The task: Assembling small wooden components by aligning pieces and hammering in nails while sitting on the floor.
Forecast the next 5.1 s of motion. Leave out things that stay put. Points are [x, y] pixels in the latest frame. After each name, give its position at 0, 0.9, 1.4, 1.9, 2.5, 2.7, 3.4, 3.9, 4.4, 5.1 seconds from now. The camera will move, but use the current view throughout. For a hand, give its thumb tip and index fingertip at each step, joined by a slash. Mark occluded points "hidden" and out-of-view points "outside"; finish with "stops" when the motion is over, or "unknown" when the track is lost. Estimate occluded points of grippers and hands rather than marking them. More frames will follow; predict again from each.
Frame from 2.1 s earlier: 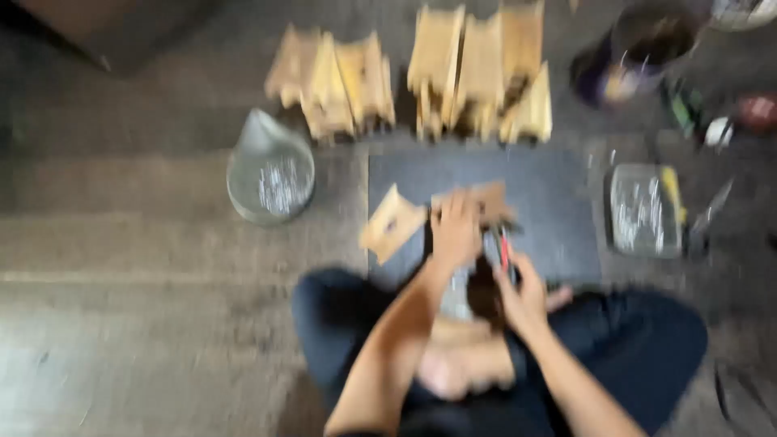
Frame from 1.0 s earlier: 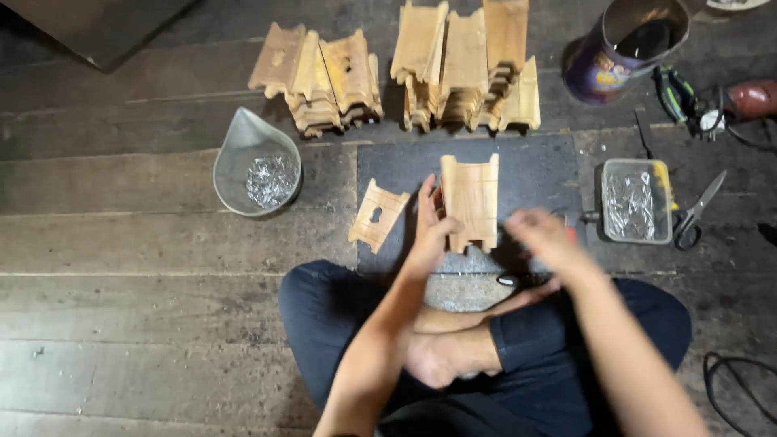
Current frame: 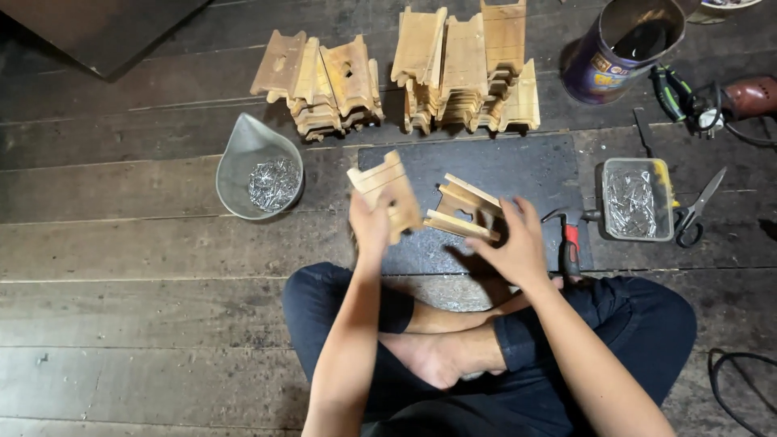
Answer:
red-handled claw hammer: [571, 239] [571, 239] [571, 239] [571, 239] [571, 239] [571, 239] [571, 239] [571, 239] [569, 222] [559, 221]
three-sided wooden assembly: [465, 209] [463, 220] [473, 225] [465, 220] stops
wooden panel with keyhole cutout: [386, 197] [463, 206] [471, 214] [465, 210] stops
left hand: [388, 193]/[371, 182] [442, 221]/[442, 187] [460, 240]/[479, 191] [472, 231]/[469, 224] [468, 237]/[469, 231] [468, 237]/[470, 230] [468, 234]/[466, 231] stops
right hand: [468, 245]/[499, 199] [476, 242]/[479, 189] [626, 212]/[631, 210] [639, 209]/[635, 194] [493, 225]/[480, 212] [493, 232]/[485, 221] [490, 240]/[480, 228] [486, 229]/[483, 216] [540, 237]/[579, 210] [551, 219]/[576, 194]

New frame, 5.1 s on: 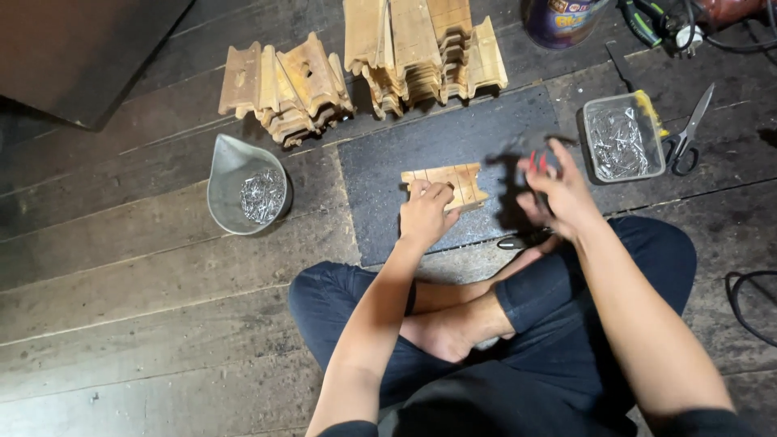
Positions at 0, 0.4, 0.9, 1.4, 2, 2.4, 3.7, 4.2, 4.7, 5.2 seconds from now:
red-handled claw hammer: [538, 174] [523, 191] [494, 203] [524, 192] [503, 201] [500, 205] [539, 193] [535, 172] stops
three-sided wooden assembly: [446, 194] [447, 193] [444, 191] [446, 193] [444, 194] [442, 193] [446, 202] [447, 195] [445, 179] [439, 178]
wooden panel with keyhole cutout: [446, 187] [447, 186] [443, 184] [446, 186] [444, 186] [442, 186] [446, 190] [446, 185] [445, 170] [440, 169]
right hand: [530, 174]/[553, 143] [515, 209]/[521, 191] [494, 218]/[495, 201] [515, 211]/[522, 193] [498, 217]/[500, 203] [504, 222]/[505, 208] [533, 184]/[546, 171] [614, 150]/[617, 151] [608, 146]/[607, 141] [621, 132]/[624, 125]

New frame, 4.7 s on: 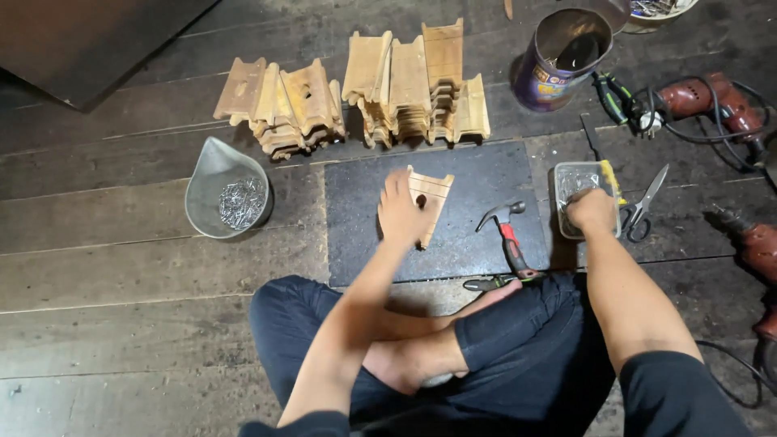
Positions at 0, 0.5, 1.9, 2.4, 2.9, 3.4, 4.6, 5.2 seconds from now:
three-sided wooden assembly: [422, 212] [418, 211] [440, 213] stops
wooden panel with keyhole cutout: [424, 204] [420, 202] [440, 202] stops
left hand: [432, 207]/[411, 172] [413, 236]/[379, 211] [395, 189]/[398, 199] [407, 188]/[399, 200] stops
right hand: [575, 204]/[575, 199] [587, 193]/[591, 187] [441, 223]/[441, 219] [442, 219]/[440, 216] [437, 219]/[435, 218] [445, 209]/[443, 210] [448, 223]/[436, 207] [447, 223]/[436, 212]

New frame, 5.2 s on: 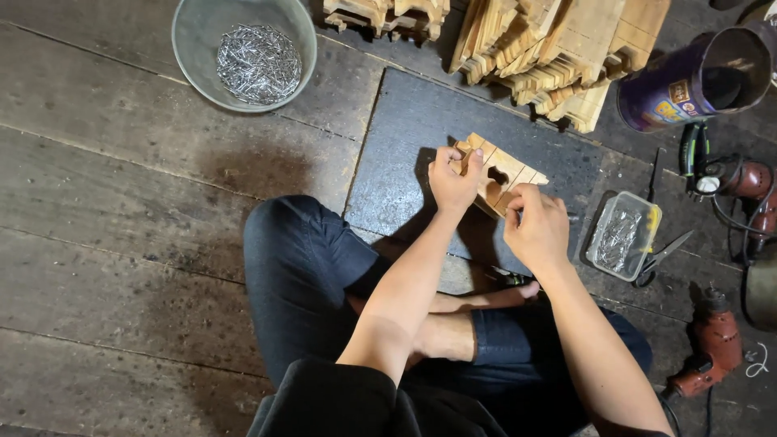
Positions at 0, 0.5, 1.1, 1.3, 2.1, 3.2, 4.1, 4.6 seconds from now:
red-handled claw hammer: [581, 228] [581, 228] [581, 228] [581, 228] [581, 228] [581, 228] [641, 234] [572, 240]
right hand: [511, 211]/[512, 197] [508, 208]/[501, 201] [506, 219]/[521, 210] [506, 215]/[515, 214] [500, 217]/[510, 221] [502, 221]/[517, 228] [600, 248]/[616, 219] [549, 257]/[553, 236]

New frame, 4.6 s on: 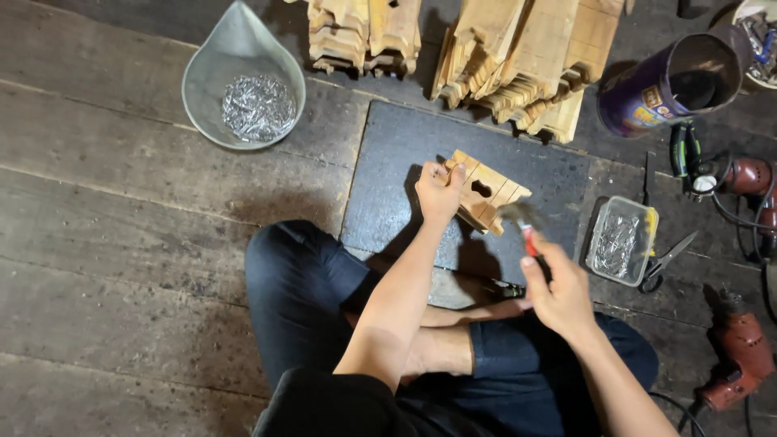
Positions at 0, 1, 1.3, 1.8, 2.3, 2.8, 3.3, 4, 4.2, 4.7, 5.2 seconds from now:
red-handled claw hammer: [527, 235] [511, 247] [511, 240] [509, 245] [507, 253] [554, 254] [532, 240] stops
three-sided wooden assembly: [478, 199] [478, 201] [478, 195] [478, 199] [477, 203] [456, 201] [462, 198] [458, 212] [461, 210] [467, 209] [472, 210]
wooden panel with keyhole cutout: [483, 189] [484, 190] [483, 186] [483, 189] [481, 194] [465, 194] [467, 189] [461, 206] [464, 203] [470, 201] [476, 203]
left hand: [460, 167]/[444, 175] [456, 162]/[443, 172] [456, 165]/[443, 176] [454, 168]/[443, 178] [454, 166]/[441, 178] [459, 157]/[440, 157] [465, 230]/[476, 170] [429, 245]/[457, 188] [433, 239]/[449, 183] [437, 235]/[454, 183] [439, 238]/[458, 183]
right hand: [528, 260]/[531, 240] [509, 261]/[513, 244] [511, 259]/[514, 244] [511, 261]/[510, 243] [510, 261]/[512, 246] [543, 262]/[553, 241] [586, 230]/[592, 223] [618, 246]/[608, 239] [624, 242]/[619, 233] [631, 234]/[638, 224] [531, 212]/[540, 207]

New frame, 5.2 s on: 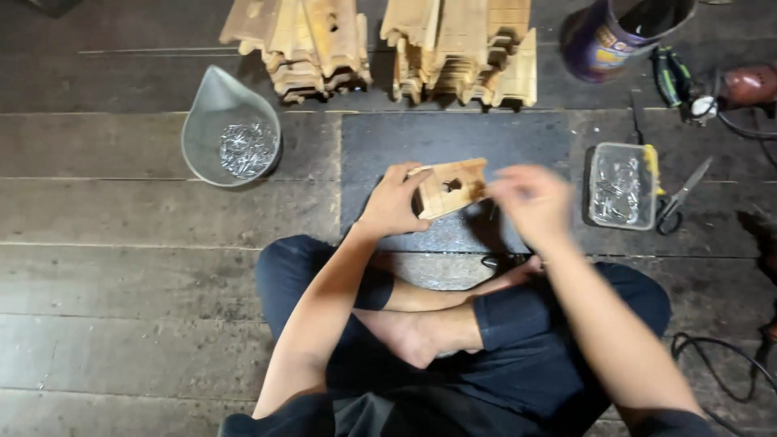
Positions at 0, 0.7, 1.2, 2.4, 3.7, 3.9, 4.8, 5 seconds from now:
red-handled claw hammer: [517, 208] [517, 208] [517, 208] [517, 208] [517, 208] [517, 208] [538, 175] [515, 197]
three-sided wooden assembly: [450, 193] [448, 193] [447, 192] [446, 191] [432, 195] [433, 195] [441, 186] [439, 191]
left hand: [426, 227]/[430, 172] [427, 229]/[430, 175] [428, 230]/[431, 177] [429, 229]/[431, 176] [430, 226]/[414, 159] [430, 226]/[415, 167] [432, 221]/[406, 171] [432, 221]/[405, 171]
right hand: [501, 181]/[508, 173] [447, 211]/[442, 204] [445, 210]/[441, 207] [446, 208]/[440, 204] [437, 218]/[426, 170] [438, 218]/[439, 186] [536, 194]/[538, 192] [510, 218]/[513, 194]

